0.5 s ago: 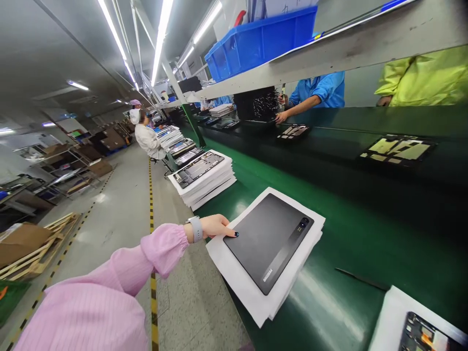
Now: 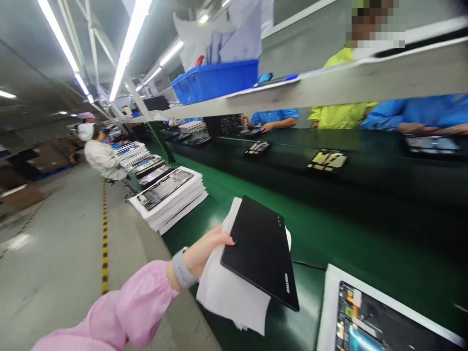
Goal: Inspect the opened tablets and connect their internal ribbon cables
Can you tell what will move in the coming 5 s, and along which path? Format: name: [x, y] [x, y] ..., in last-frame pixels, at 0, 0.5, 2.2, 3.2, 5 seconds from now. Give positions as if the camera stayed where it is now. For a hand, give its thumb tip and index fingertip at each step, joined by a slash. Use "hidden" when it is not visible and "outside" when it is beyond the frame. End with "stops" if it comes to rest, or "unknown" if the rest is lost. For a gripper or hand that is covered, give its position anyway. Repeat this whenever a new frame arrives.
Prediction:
black-backed opened tablet with blue film: [262, 250] [459, 276] outside [403, 278] [388, 304]
white protective sheet: [234, 283] outside outside [353, 247] [434, 235]
left hand: [235, 243]/[243, 231] [358, 247]/[354, 230] [366, 237]/[371, 232] [420, 273]/[415, 250] [341, 234]/[333, 233]

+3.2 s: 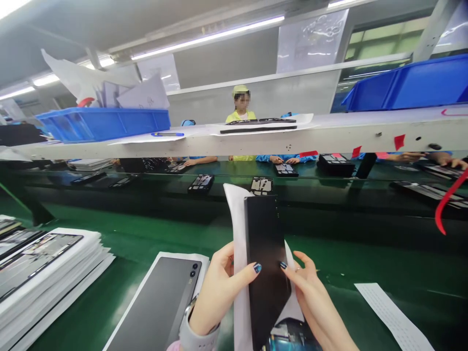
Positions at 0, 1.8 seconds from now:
black-backed opened tablet with blue film: [266, 268] [255, 299]
white protective sheet: [241, 258] [268, 232]
left hand: [260, 264]/[261, 247] [225, 254]/[228, 252]
right hand: [285, 260]/[295, 251] [317, 318]/[303, 296]

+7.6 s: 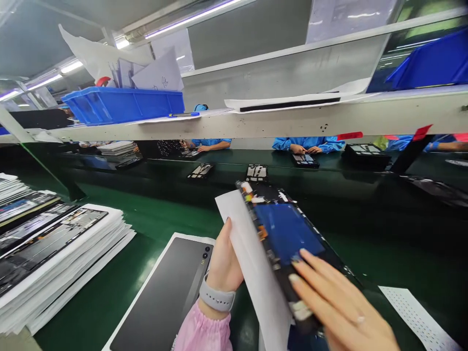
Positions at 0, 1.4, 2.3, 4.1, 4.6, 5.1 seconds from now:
black-backed opened tablet with blue film: [292, 244] [293, 286] [292, 293] [293, 286] [298, 290] [293, 288]
white protective sheet: [256, 273] [291, 198] [299, 200] [285, 196] [291, 198] [283, 191]
left hand: [234, 216]/[257, 213] [253, 239]/[271, 235] [251, 237]/[261, 229] unknown

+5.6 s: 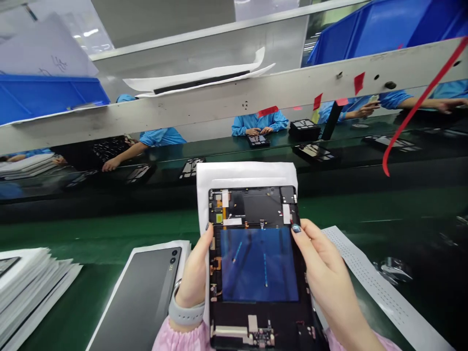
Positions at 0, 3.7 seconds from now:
black-backed opened tablet with blue film: [260, 266] [249, 258]
right hand: [292, 224]/[279, 225] outside/[204, 329]

